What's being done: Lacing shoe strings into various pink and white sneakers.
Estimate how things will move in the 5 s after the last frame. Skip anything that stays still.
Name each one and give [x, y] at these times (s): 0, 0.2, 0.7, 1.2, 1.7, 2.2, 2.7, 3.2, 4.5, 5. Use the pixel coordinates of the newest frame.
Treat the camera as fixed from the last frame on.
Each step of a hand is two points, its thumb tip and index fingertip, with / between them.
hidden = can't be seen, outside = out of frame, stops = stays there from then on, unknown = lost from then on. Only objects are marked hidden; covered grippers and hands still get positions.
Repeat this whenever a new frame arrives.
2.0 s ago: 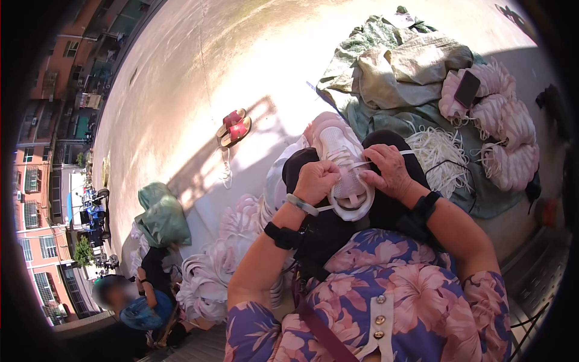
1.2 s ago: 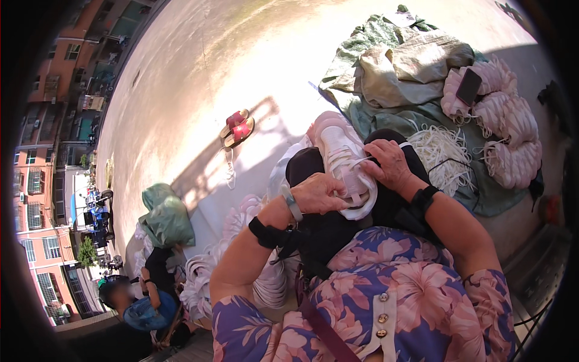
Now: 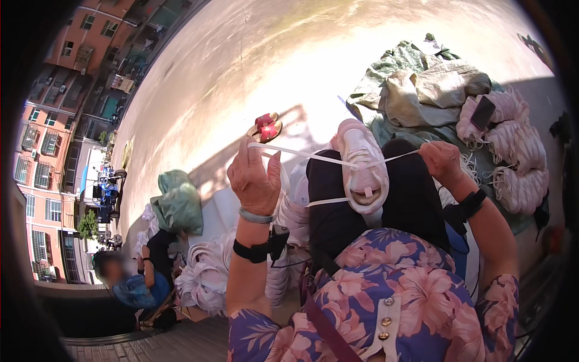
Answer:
left hand: [274, 155]/[253, 140] [258, 187]/[251, 185] [340, 184]/[337, 175] [326, 185]/[323, 189] [233, 196]/[233, 197] [318, 196]/[319, 205] [342, 163]/[344, 170] [343, 170]/[342, 170] [340, 169]/[336, 166] [353, 166]/[348, 160]
right hand: [420, 154]/[426, 154] [429, 167]/[433, 166] [388, 170]/[384, 163] [404, 159]/[401, 159] [491, 140]/[488, 136] [411, 163]/[414, 179] [380, 158]/[381, 164] [378, 161]/[380, 165] [374, 171]/[386, 167] [380, 165]/[380, 160]

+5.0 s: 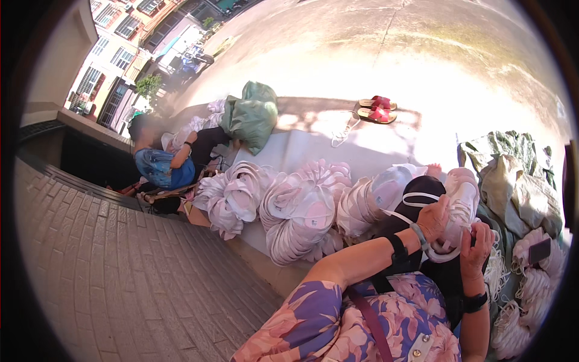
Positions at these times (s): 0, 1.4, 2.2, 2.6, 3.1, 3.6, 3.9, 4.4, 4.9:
pink and white sneaker upper: [457, 210] [465, 196] [461, 200] [465, 212] [458, 218] stops
white shoelace: [459, 208] [441, 197] [474, 222] [477, 230] [459, 221] stops
left hand: [449, 212]/[449, 204] [453, 211]/[453, 210] [451, 214]/[449, 207] [453, 204]/[454, 190] [438, 204]/[440, 203] [445, 205]/[445, 208] [449, 204]/[446, 210] [447, 195]/[448, 203] [444, 189]/[444, 199]
right hand: [470, 232]/[475, 228] [447, 214]/[457, 210] [493, 266]/[497, 269] [481, 254]/[487, 243] [466, 245]/[471, 239] [465, 244]/[468, 242] [467, 261]/[468, 254] [467, 254]/[462, 262] [467, 255]/[469, 247]

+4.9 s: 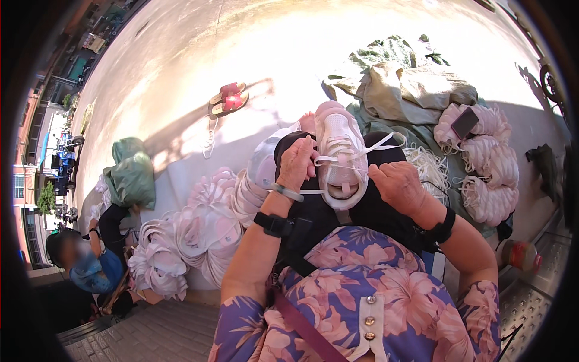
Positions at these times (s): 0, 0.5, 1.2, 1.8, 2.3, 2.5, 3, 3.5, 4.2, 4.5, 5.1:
pink and white sneaker upper: [340, 154] [342, 143] [341, 140] [342, 154] stops
white shoelace: [343, 157] [353, 150] [356, 150] [344, 157] [342, 157] [344, 157] [341, 158] [344, 157] stops
left hand: [308, 138]/[318, 146] [344, 165]/[342, 158] [351, 164]/[349, 156] [295, 181]/[294, 180] [273, 185]/[269, 177] [309, 165]/[302, 161] [320, 158]/[317, 157] [319, 154]/[318, 151] [313, 177]/[312, 173] [303, 187]/[302, 180] [256, 195]/[254, 197]
right hand: [376, 182]/[373, 173] [357, 184]/[360, 158] [364, 173]/[362, 154] [368, 176]/[365, 155] [365, 175]/[364, 159] [369, 163]/[368, 154] [366, 147]/[363, 152] [376, 154]/[370, 154] [389, 173]/[394, 168] [398, 180]/[400, 171] [444, 175]/[443, 175]

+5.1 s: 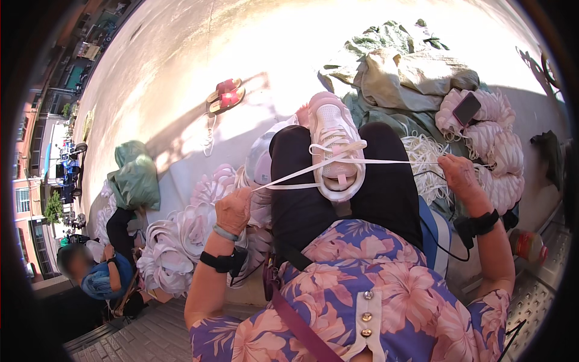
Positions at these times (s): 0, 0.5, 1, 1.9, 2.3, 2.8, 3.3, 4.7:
left hand: [251, 193]/[249, 195] [284, 192]/[286, 203] [310, 157]/[312, 163] [302, 161]/[300, 171] [311, 156]/[307, 162] [314, 152]/[310, 154] [322, 152]/[315, 153] [349, 163]/[351, 159]
right hand: [445, 165]/[443, 164] [403, 174]/[405, 188] [375, 147]/[373, 152] [365, 155]/[368, 156] [358, 159]/[362, 158] [338, 172]/[333, 175] [332, 167]/[327, 169] [365, 168]/[360, 153]

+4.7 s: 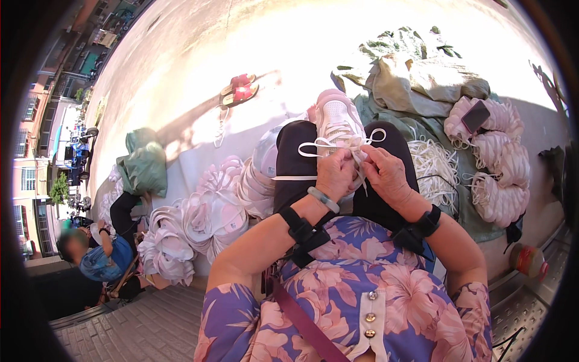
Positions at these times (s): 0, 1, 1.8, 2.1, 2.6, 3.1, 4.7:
pink and white sneaker upper: [342, 136] [342, 142] [344, 139] [348, 139] [351, 134] [354, 129] [344, 136]
white shoelace: [342, 143] [344, 151] [345, 148] [323, 160] [343, 156] stops
left hand: [353, 159]/[355, 156] [300, 189]/[302, 194] [302, 188]/[303, 192] [307, 183]/[307, 185] [223, 221]/[225, 220] [188, 248]/[190, 247] [330, 180]/[313, 135]
right hand: [368, 164]/[364, 149] [366, 171]/[380, 142] [385, 146]/[379, 145] [388, 160]/[384, 135] [397, 141]/[393, 130] [389, 131]/[392, 121] [404, 116]/[404, 106]

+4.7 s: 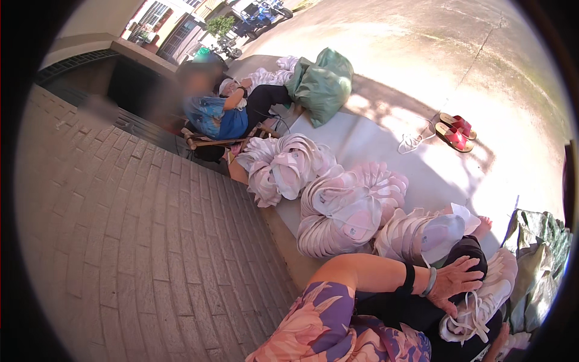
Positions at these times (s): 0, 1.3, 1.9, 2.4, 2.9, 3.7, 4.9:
pink and white sneaker upper: [482, 297] [463, 302] [467, 318] [448, 338] [448, 338] [474, 307] [472, 317]
white shoelace: [473, 319] [444, 328] outside hidden outside outside outside
left hand: [447, 314]/[476, 278] [338, 205]/[327, 191] [482, 319]/[502, 293] outside [426, 352]/[426, 346] [461, 340]/[459, 335] [435, 339]/[435, 334]
right hand: [506, 302]/[513, 294] [461, 344]/[464, 341] [496, 351]/[493, 351] unknown

